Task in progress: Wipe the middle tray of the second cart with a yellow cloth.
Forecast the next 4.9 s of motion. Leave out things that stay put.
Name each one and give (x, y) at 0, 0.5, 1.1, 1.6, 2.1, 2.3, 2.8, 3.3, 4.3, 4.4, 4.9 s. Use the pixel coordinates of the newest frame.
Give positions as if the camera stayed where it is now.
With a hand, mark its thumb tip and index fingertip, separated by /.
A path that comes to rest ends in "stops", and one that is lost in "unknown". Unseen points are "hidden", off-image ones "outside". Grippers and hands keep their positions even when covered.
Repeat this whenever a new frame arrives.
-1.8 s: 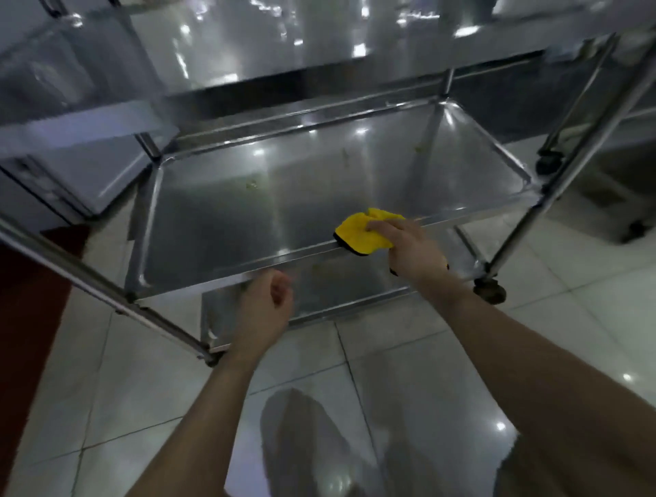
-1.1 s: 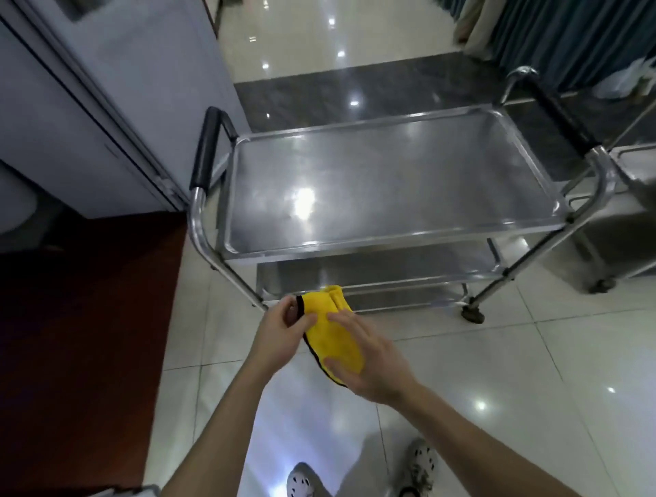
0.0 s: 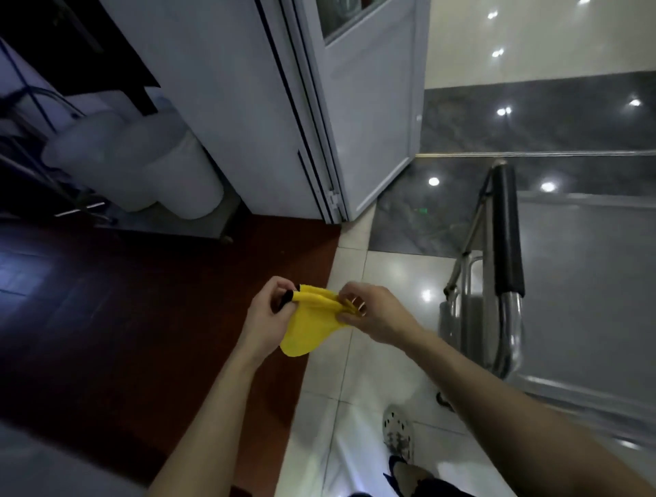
yellow cloth with black trim: (312, 319) (348, 182) (441, 94) (548, 53) (642, 70) outside outside outside outside outside outside
three-tier steel cart: (564, 318) (564, 318) (564, 318) (564, 318) (564, 318) (564, 318) (564, 318) (564, 318) (564, 318) (564, 318) (628, 351)
left hand: (294, 301)/(297, 296) (329, 179)/(332, 169) (451, 83)/(464, 64) (520, 67)/(541, 56) (652, 55)/outside outside outside outside outside outside outside
right hand: (338, 317)/(341, 303) (374, 176)/(374, 169) (448, 88)/(478, 79) (562, 38)/(567, 35) outside outside outside outside outside outside outside

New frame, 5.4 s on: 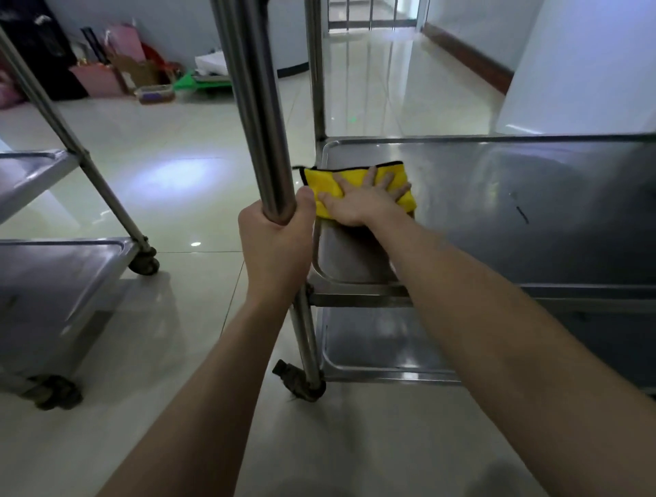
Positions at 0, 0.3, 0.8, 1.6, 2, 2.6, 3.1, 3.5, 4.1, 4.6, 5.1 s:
yellow cloth with black trim: (358, 191) (371, 250) (433, 190) (453, 236) (368, 176) (472, 255) (505, 251) (538, 248) (454, 187) (545, 240) (613, 243)
three-tier steel cart: (497, 210) (534, 213) (517, 213) (539, 216) (498, 217) (551, 218) (545, 214) (545, 214) (529, 205) (549, 203) (572, 206)
left hand: (306, 190)/(286, 232) (308, 192)/(290, 231) (314, 204)/(307, 235) (335, 210)/(325, 242) (332, 205)/(320, 243) (310, 199)/(296, 231) (491, 225)/(473, 211) (453, 231)/(410, 211) (444, 238)/(410, 208) (451, 222)/(409, 203) (453, 221)/(410, 204)
right hand: (316, 193)/(337, 174) (328, 261)/(336, 229) (389, 188)/(415, 168) (411, 242)/(425, 209) (330, 181)/(351, 164) (439, 263)/(445, 230) (459, 259)/(476, 222) (511, 257)/(506, 222) (428, 199)/(425, 175) (517, 260)/(494, 221) (599, 260)/(557, 223)

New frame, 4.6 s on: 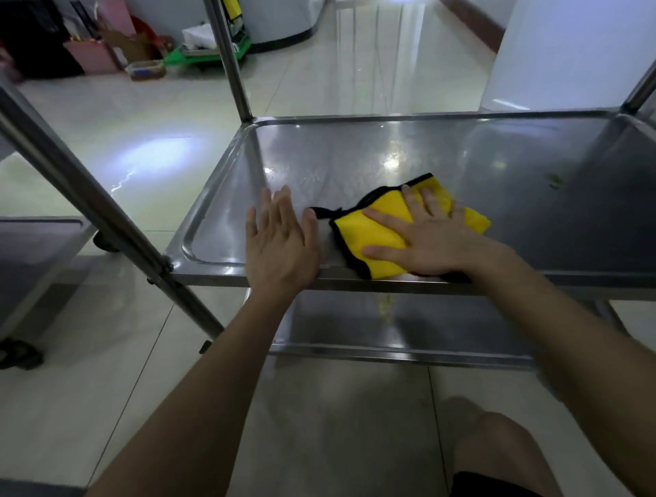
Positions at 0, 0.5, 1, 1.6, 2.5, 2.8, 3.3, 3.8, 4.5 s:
yellow cloth with black trim: (406, 227) (473, 233) (567, 237) (473, 153) (652, 240) (606, 172) (551, 186) outside (568, 186)
three-tier steel cart: (436, 190) (456, 193) (431, 202) (436, 199) (427, 204) (437, 197) (442, 190) (426, 192) (400, 184)
left hand: (306, 209)/(283, 188) (305, 208)/(283, 190) (429, 213)/(403, 192) (445, 210)/(416, 185) (528, 212)/(495, 185) (544, 217)/(507, 189) (530, 208)/(497, 184) (522, 214)/(487, 194) (441, 197)/(413, 183)
right hand: (368, 248)/(368, 207) (444, 250)/(435, 211) (520, 246)/(528, 207) (434, 157)/(455, 137) (605, 243)/(617, 205) (559, 172)/(577, 149) (514, 193)/(517, 164) outside (528, 188)/(539, 161)

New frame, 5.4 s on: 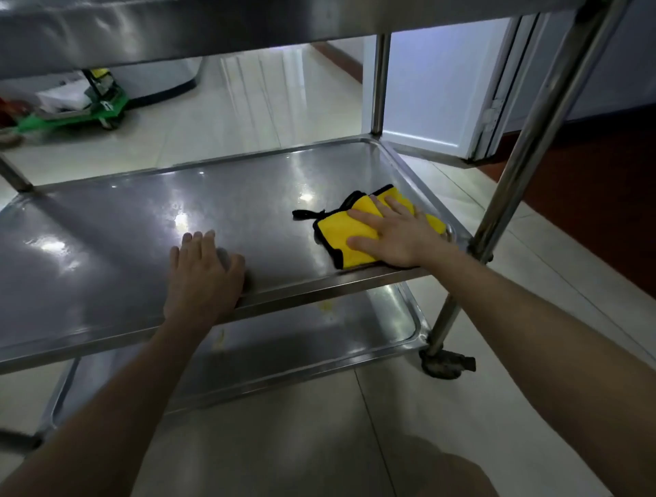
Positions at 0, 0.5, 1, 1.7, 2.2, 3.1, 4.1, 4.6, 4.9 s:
yellow cloth with black trim: (377, 229) (389, 216) (306, 261) (228, 281) (129, 307) (62, 252) outside outside outside
three-tier steel cart: (215, 236) (204, 231) (214, 227) (216, 231) (185, 238) (85, 250) (114, 253) stops
left hand: (233, 258)/(210, 244) (232, 239)/(210, 232) (219, 236)/(222, 229) (100, 386)/(69, 326) outside outside outside outside outside
right hand: (349, 238)/(352, 208) (369, 224)/(366, 202) (280, 288)/(281, 247) (187, 313)/(198, 264) (71, 337)/(115, 279) outside/(48, 232) outside (33, 337)/(11, 304) (24, 348)/(58, 346)

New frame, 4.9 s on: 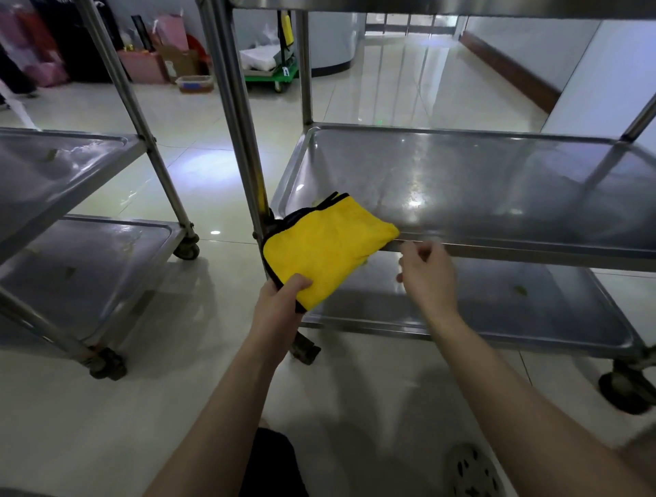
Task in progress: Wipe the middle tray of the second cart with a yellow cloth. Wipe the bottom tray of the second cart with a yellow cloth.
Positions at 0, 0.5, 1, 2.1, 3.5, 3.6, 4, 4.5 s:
yellow cloth with black trim: (324, 249) (360, 321) (354, 359) (336, 303) (322, 285) (328, 287) (427, 299) (318, 291)
three-tier steel cart: (472, 190) (472, 190) (472, 190) (372, 249) (378, 243) (382, 245) (395, 246) (376, 244)
left hand: (307, 280)/(307, 272) (331, 339)/(303, 306) (328, 340)/(327, 330) (285, 274)/(285, 286) (291, 282)/(290, 293) stops
right hand: (401, 244)/(404, 252) (360, 298)/(368, 297) (372, 334)/(382, 333) (307, 295)/(323, 275) (305, 279)/(313, 261) (317, 280)/(323, 261) (412, 290)/(423, 275) (305, 284)/(312, 265)

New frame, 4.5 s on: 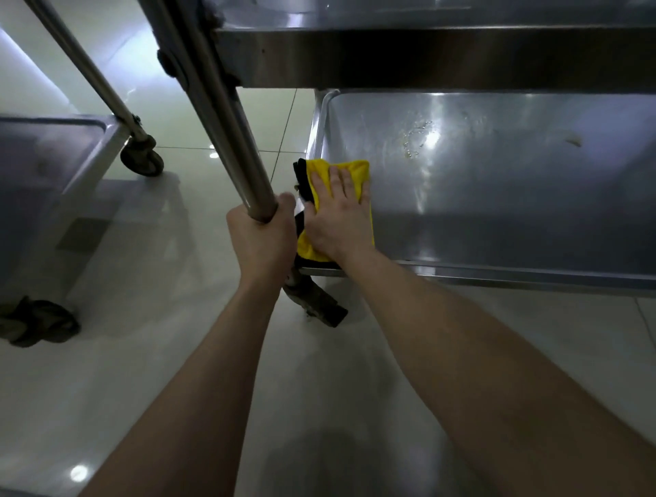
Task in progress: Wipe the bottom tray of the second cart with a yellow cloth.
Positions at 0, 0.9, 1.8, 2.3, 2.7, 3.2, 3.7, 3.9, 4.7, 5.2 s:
yellow cloth with black trim: (333, 211) (504, 239) (542, 214) (575, 216) outside (568, 205) outside (599, 227) (646, 234) (640, 233)
three-tier steel cart: (477, 87) outside outside outside outside outside outside outside outside outside
left hand: (287, 199)/(284, 216) (410, 229)/(381, 208) (400, 224)/(371, 190) (545, 223)/(510, 182) (550, 228)/(510, 188) (550, 230)/(513, 189) (554, 232)/(523, 191) (555, 233)/(525, 192) (561, 231)/(525, 196) (473, 210)/(444, 188)
right hand: (312, 201)/(321, 171) (483, 225)/(501, 193) (531, 206)/(528, 172) (567, 207)/(562, 177) outside (568, 203)/(552, 172) outside (582, 229)/(573, 193) (624, 236)/(617, 198) (620, 233)/(615, 193)

